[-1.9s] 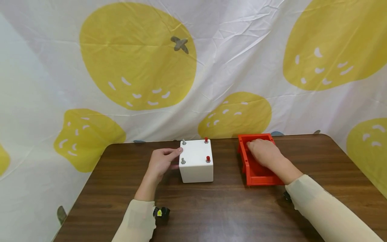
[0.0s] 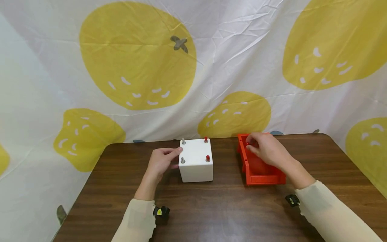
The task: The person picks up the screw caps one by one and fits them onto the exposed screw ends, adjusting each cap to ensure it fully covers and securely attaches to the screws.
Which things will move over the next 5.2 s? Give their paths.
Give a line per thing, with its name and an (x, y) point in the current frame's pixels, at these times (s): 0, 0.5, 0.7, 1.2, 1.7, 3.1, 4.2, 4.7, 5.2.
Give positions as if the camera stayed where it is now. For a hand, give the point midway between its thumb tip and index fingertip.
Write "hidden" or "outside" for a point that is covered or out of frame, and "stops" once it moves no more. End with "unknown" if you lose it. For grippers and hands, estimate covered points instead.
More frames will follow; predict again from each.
small red screw cap: hidden (243, 140) (242, 140) (235, 140) (225, 140) (194, 149) (184, 155) stops
right hand: (246, 144) (242, 142) (240, 142) (234, 141) (225, 142) (196, 149) (186, 154) (185, 156) (185, 159)

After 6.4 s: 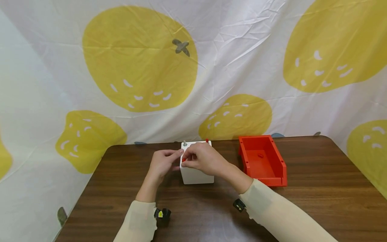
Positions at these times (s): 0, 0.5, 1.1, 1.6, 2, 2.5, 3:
right hand: (186, 162) (186, 162) (192, 157) (203, 149) (214, 146) (229, 142) (242, 142)

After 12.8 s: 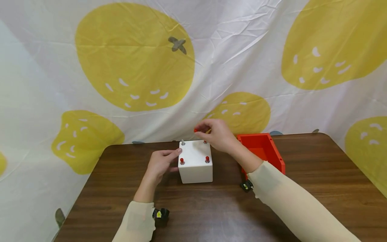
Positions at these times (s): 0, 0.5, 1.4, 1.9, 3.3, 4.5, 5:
small red screw cap: (196, 130) (186, 134) (182, 138) stops
right hand: (197, 132) (189, 135) (185, 139) (185, 140) (185, 141) (185, 142) (189, 139)

